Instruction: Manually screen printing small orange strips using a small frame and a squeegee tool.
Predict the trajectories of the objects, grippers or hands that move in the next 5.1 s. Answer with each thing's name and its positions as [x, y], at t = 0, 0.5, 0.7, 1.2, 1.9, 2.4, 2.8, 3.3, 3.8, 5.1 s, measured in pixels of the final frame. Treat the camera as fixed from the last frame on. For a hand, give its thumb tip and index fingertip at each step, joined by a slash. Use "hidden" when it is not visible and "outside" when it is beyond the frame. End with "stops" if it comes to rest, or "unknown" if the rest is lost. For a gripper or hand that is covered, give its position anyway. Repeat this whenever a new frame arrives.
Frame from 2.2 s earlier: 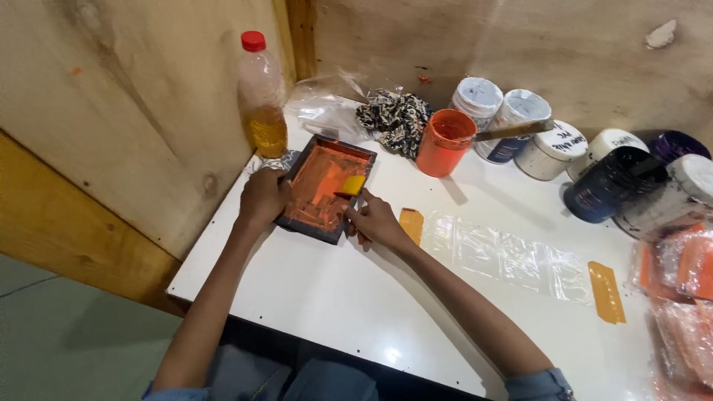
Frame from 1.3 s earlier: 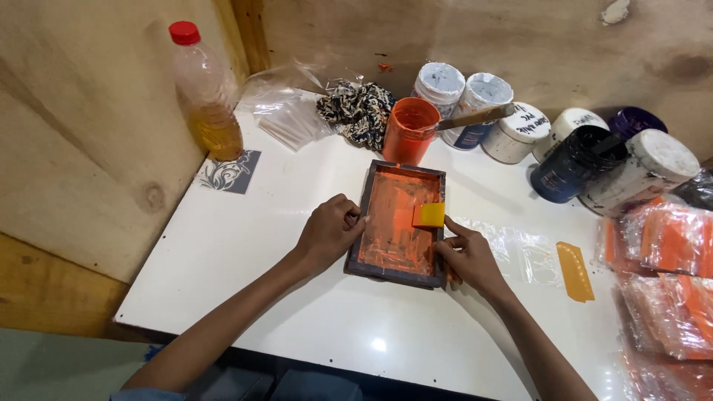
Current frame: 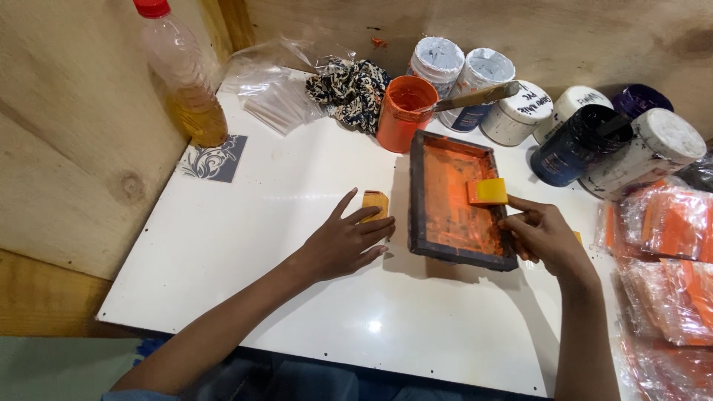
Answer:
dark wooden screen printing frame with orange mesh: [460, 200] [416, 216] [447, 205] [460, 194] [402, 215] [399, 216] [399, 218] [398, 215] stops
small yellow squeegee: [487, 192] [444, 205] [475, 194] [489, 188] [432, 207] [430, 208] [428, 209] [426, 204] [425, 184] [399, 160]
left hand: [385, 251]/[391, 228] [353, 225]/[371, 202] [365, 235]/[384, 222] [373, 247]/[389, 235] [350, 224]/[359, 208] [350, 222]/[356, 211] [344, 217]/[352, 207] [361, 168]/[370, 147] [366, 171]/[379, 149] [366, 170]/[376, 150]
right hand: [504, 221]/[502, 199] [456, 238]/[463, 208] [496, 226]/[495, 200] [506, 222]/[507, 196] [444, 239]/[451, 212] [441, 240]/[447, 211] [434, 243]/[448, 214] [433, 216]/[440, 188] [424, 197]/[433, 174] [403, 161]/[404, 160]

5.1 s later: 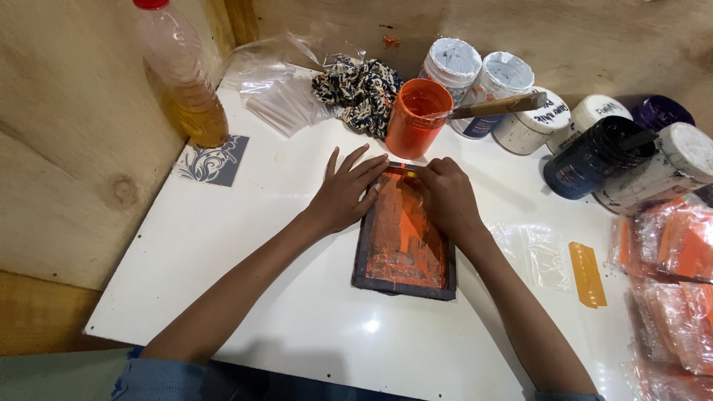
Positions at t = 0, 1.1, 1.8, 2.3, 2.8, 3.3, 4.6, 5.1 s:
small yellow squeegee: [410, 176] [403, 236] [426, 204] [421, 185] [416, 235] [408, 225] [402, 240] [425, 251]
right hand: [414, 177]/[415, 176] [421, 236]/[410, 235] [438, 211]/[432, 206] [428, 190]/[424, 185] [424, 240]/[421, 236] [421, 229]/[419, 227] [416, 239]/[407, 238] [431, 256]/[430, 250]

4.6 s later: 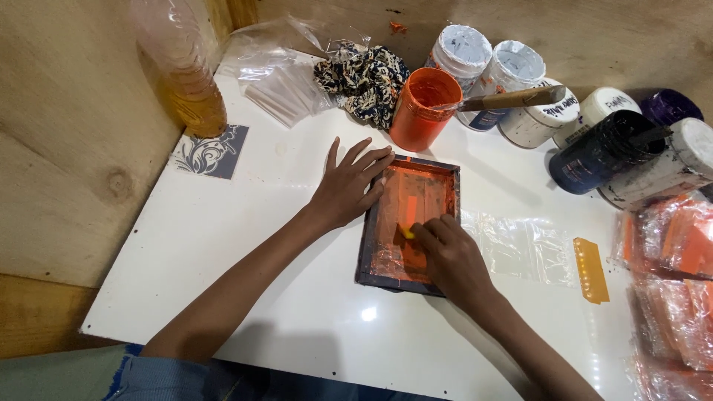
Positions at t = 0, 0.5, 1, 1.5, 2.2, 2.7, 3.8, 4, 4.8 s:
dark wooden screen printing frame with orange mesh: [411, 224] [411, 226] [416, 227] [414, 226] [410, 226] [409, 226] [348, 173] [346, 170] [356, 179]
small yellow squeegee: [407, 233] [431, 245] [455, 218] [451, 218] [447, 217] [447, 217] [394, 159] [392, 157] [405, 167]
left hand: [383, 179]/[392, 159] [380, 181]/[393, 159] [378, 175]/[382, 153] [385, 194]/[372, 172] [380, 195]/[371, 174] [382, 193]/[372, 174] [321, 143]/[313, 119] [319, 143]/[312, 117] [330, 144]/[319, 119]
right hand: [421, 232]/[412, 231] [437, 250]/[436, 243] [461, 217]/[467, 197] [476, 219]/[471, 204] [460, 237]/[454, 209] [455, 239]/[451, 205] [420, 273]/[411, 235] [407, 286]/[394, 250] [499, 233]/[526, 216]

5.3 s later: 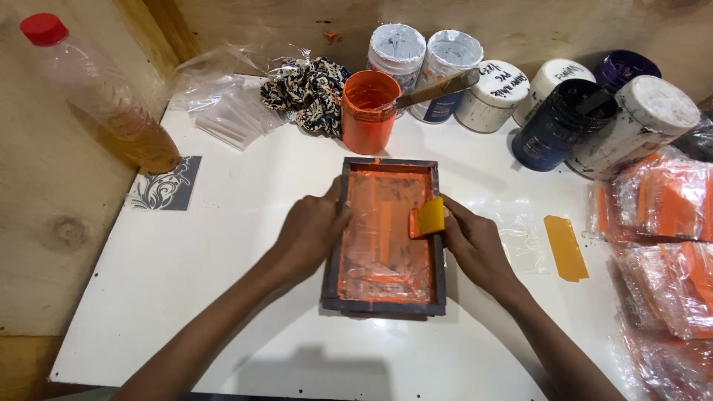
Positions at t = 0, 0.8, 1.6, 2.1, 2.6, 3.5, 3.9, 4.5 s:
small yellow squeegee: [427, 218] [435, 219] [434, 220] [433, 219] [427, 201] [390, 187] [409, 180] [390, 175]
left hand: [349, 208]/[340, 183] [361, 207]/[352, 190] [362, 208]/[352, 190] [355, 191]/[351, 164] [352, 200]/[361, 173] [360, 201]/[359, 177] stops
right hand: [447, 211]/[436, 189] [458, 217]/[442, 193] [457, 215]/[442, 194] [442, 217]/[442, 201] [440, 197]/[438, 173] [394, 195]/[391, 188] [413, 187]/[412, 176] [398, 182]/[396, 175]

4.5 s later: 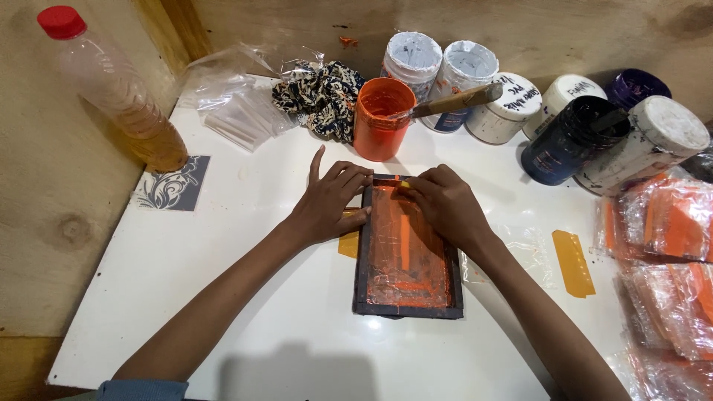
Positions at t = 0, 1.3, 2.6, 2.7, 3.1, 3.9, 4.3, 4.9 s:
small yellow squeegee: [403, 185] [402, 242] [386, 186] [385, 190] [386, 227] [417, 224] [399, 193] [404, 247]
right hand: [412, 192]/[410, 185] [414, 243]/[405, 238] [394, 188]/[391, 184] [391, 190]/[390, 188] [398, 227]/[389, 224] [432, 227]/[424, 222] [407, 195]/[404, 194] [418, 247]/[411, 248]

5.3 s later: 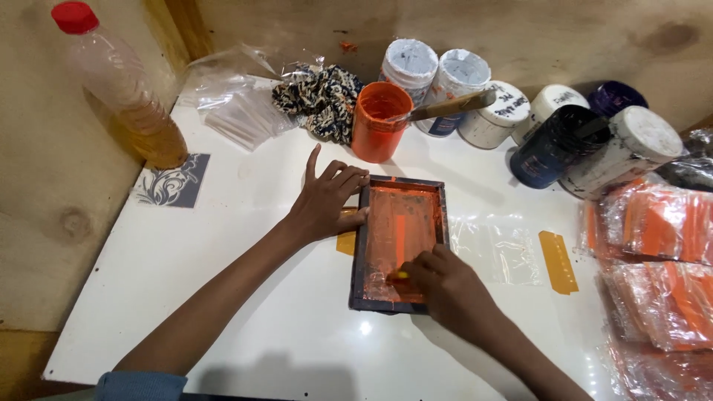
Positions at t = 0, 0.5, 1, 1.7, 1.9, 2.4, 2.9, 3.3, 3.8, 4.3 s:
small yellow squeegee: [399, 276] [438, 201] stops
right hand: [409, 289]/[404, 272] [445, 199]/[447, 181] [462, 192]/[453, 182] [443, 213]/[442, 193] [445, 212]/[443, 192] [444, 212]/[445, 193] [441, 213]/[445, 192] [439, 214]/[444, 192] [435, 217]/[444, 192] [433, 220]/[444, 192]

